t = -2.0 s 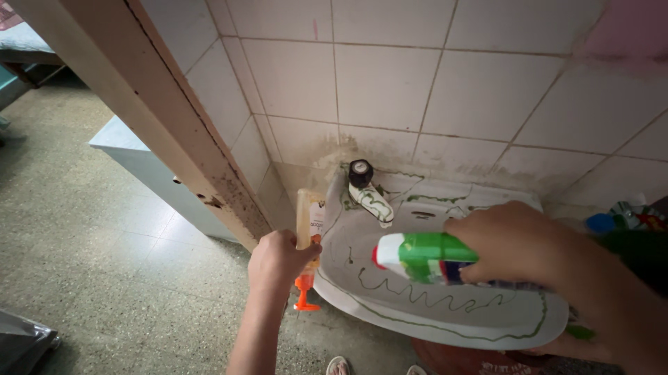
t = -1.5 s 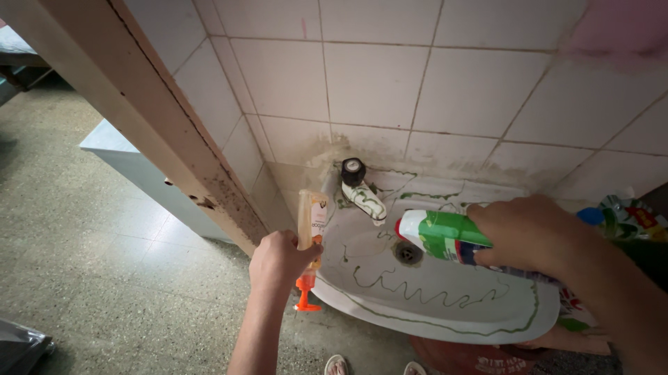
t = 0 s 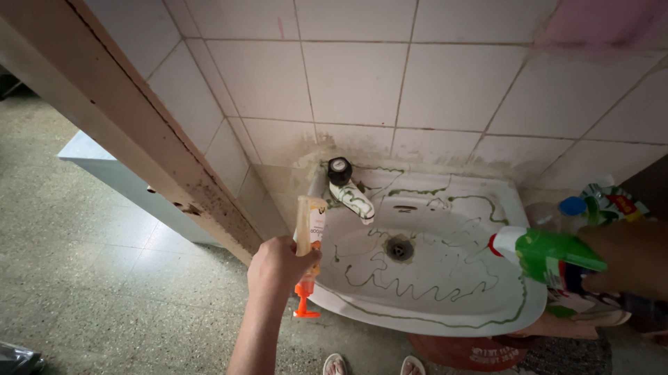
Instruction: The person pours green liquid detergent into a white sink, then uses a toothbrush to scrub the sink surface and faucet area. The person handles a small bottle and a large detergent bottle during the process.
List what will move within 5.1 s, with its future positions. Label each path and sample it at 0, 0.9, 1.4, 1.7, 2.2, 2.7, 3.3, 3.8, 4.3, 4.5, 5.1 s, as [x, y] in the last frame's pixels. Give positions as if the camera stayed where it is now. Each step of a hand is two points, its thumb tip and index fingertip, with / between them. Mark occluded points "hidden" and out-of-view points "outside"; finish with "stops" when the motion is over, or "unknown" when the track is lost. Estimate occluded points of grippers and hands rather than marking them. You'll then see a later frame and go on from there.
large green detergent bottle with red nozzle: [595, 279] [545, 257] [470, 262] [469, 262] [574, 290] [578, 327] [530, 341] [541, 337] [537, 319] [568, 304] [605, 321]
small soap bottle with orange pump: [309, 246] [311, 247] [307, 250] [297, 254] [300, 252] [307, 254] [312, 258] [305, 215] [352, 219] [353, 207] [411, 211]
clear plastic bottle cap: hidden hidden hidden hidden hidden hidden hidden hidden [378, 248] [376, 240] [438, 232]
left hand: [318, 257]/[299, 258] [321, 257]/[299, 261] [317, 259]/[297, 261] [307, 264]/[285, 271] [311, 263]/[288, 266] [318, 265]/[295, 271] [321, 269]/[301, 273] [307, 226]/[313, 226] [338, 223]/[362, 216] [338, 213]/[364, 205] [393, 210]/[423, 213]
right hand: [588, 289]/[589, 253] [524, 268]/[536, 236] [445, 275]/[445, 241] [449, 274]/[451, 242] [575, 315]/[563, 271] [593, 356]/[572, 310] [542, 367]/[523, 331] [547, 358]/[547, 318] [518, 333]/[528, 297] [555, 316]/[573, 271] [589, 325]/[619, 312]

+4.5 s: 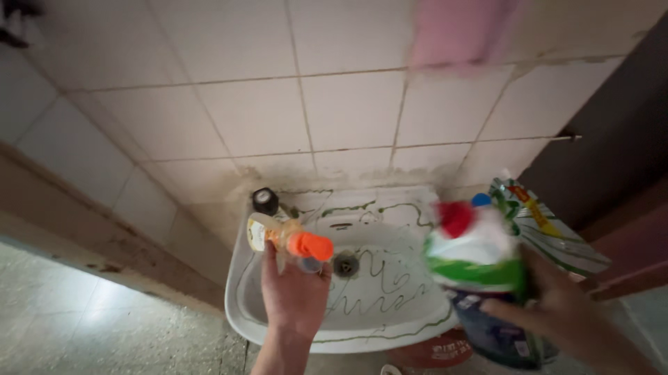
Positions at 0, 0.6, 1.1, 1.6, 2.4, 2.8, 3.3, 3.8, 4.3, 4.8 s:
large green detergent bottle with red nozzle: [488, 294] [534, 298] [510, 283] [549, 277] stops
small soap bottle with orange pump: [282, 236] [337, 231] [395, 244] [421, 257] [444, 264] [471, 267] [488, 278] stops
clear plastic bottle cap: [310, 265] [365, 246] [426, 266] [452, 279] [529, 277] [536, 247] [526, 255] [528, 253] [529, 250] [528, 242]
left hand: [267, 246]/[293, 232] [320, 233]/[348, 231] [381, 244]/[408, 248] [404, 258]/[433, 263] [428, 264]/[464, 274] [451, 269]/[495, 282] [473, 276]/[516, 288] [470, 278]/[512, 293] stops
right hand: [485, 305]/[499, 257] [522, 304]/[547, 285] [488, 297]/[513, 279] [522, 320]/[534, 310] [511, 286]/[532, 258] [532, 262]/[534, 234] [536, 265]/[497, 246] [535, 266]/[505, 249] [536, 263]/[509, 249] [525, 252]/[513, 233]

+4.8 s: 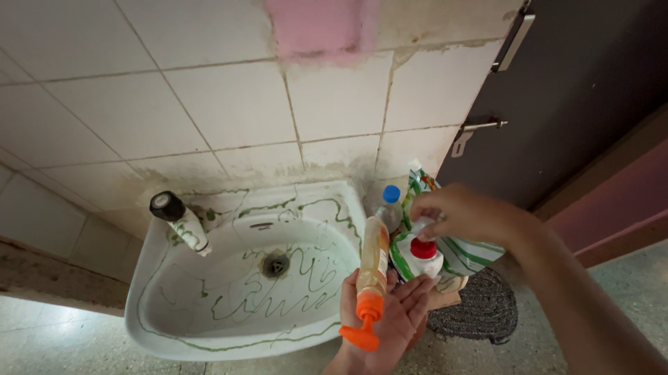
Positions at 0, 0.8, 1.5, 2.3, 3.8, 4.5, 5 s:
small soap bottle with orange pump: [374, 268] [379, 268] [380, 269] [379, 269] [458, 224] [544, 288] [451, 295]
clear plastic bottle cap: [423, 229] [424, 239] [426, 241] hidden hidden [425, 245] [425, 245]
left hand: [359, 269]/[394, 281] [364, 268]/[398, 278] [365, 270]/[401, 279] [365, 268]/[398, 281] [422, 234]/[456, 254] [402, 231]/[411, 217] [410, 233]/[412, 228]
right hand: [418, 240]/[411, 221] [432, 257]/[406, 229] [426, 254]/[430, 231] [410, 245]/[430, 231] [485, 228]/[496, 212] [574, 287]/[585, 275] [443, 301]/[455, 287]

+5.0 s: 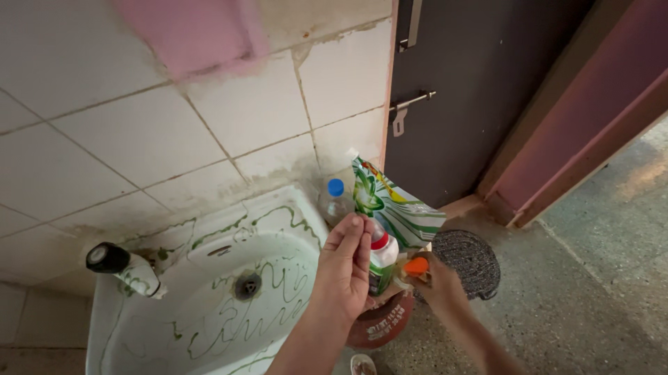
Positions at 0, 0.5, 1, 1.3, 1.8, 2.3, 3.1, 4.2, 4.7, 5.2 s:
small soap bottle with orange pump: [411, 271] [398, 267] [402, 260] [402, 260] [402, 260] [402, 260] [402, 260] [402, 260] hidden hidden
light orange toothbrush: hidden hidden hidden hidden hidden hidden [384, 336] [258, 258] [264, 273] [221, 250]
left hand: [354, 223]/[357, 218] [345, 240]/[342, 224] [317, 254]/[309, 228] [267, 277]/[256, 250] [193, 297]/[202, 287] [198, 284]/[212, 277] [251, 269]/[263, 268] [164, 277]/[171, 273] [127, 314]/[134, 302] [154, 346]/[163, 334]
right hand: [407, 278]/[415, 262] [399, 276]/[411, 256] [403, 289]/[431, 264] [419, 298]/[430, 291] [384, 302]/[385, 310] [349, 323]/[358, 302] [415, 350]/[412, 356] [278, 304]/[272, 291] [288, 280]/[284, 280] [239, 262]/[253, 274]

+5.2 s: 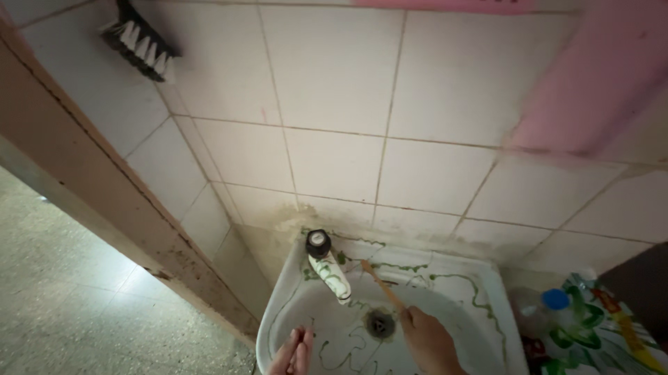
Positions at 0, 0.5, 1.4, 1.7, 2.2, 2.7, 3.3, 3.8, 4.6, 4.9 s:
light orange toothbrush: [387, 291] [388, 286] [389, 290] [407, 295] [413, 297] [442, 291] [427, 298] [423, 308] [420, 303] [429, 296]
left hand: [290, 339]/[298, 332] [304, 330]/[312, 328] [313, 336]/[322, 332] [313, 341]/[323, 336] [317, 361]/[325, 354] [305, 362]/[315, 354] [320, 329]/[330, 324] [329, 318]/[340, 316] [338, 321]/[348, 318] [339, 320]/[349, 317]
right hand: [403, 314]/[408, 332] [399, 311]/[403, 334] [400, 310]/[406, 329] [418, 316]/[425, 348] [429, 332]/[431, 341] [464, 307]/[466, 313] [436, 321]/[439, 339] [436, 328]/[434, 350] [431, 325]/[429, 346] [434, 315]/[429, 339]

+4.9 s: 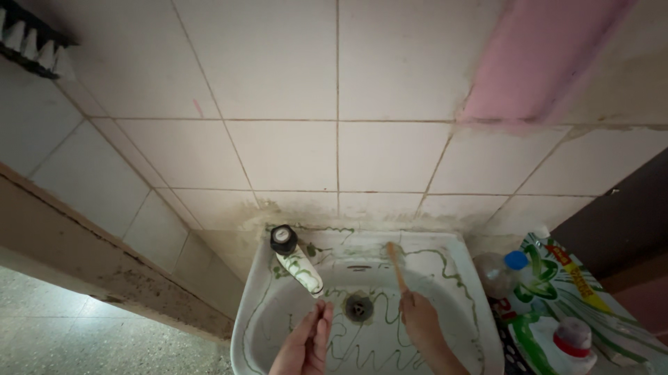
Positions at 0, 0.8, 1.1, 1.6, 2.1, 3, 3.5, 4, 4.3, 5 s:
light orange toothbrush: [400, 273] [399, 278] [381, 280] [374, 279] [363, 278] [397, 254] [388, 250] [346, 251] [405, 254] [341, 276]
left hand: [312, 310]/[322, 306] [312, 310]/[321, 306] [314, 311]/[324, 309] [316, 312]/[326, 310] [313, 316]/[323, 313] [309, 318]/[320, 314] [305, 318]/[315, 314] stops
right hand: [405, 291]/[402, 314] [406, 303]/[404, 321] [390, 298]/[390, 319] [383, 295]/[389, 319] [375, 297]/[383, 315] [409, 260]/[424, 269] [402, 253]/[418, 257] [359, 254]/[373, 259] [417, 256]/[434, 264] [352, 281]/[363, 301]

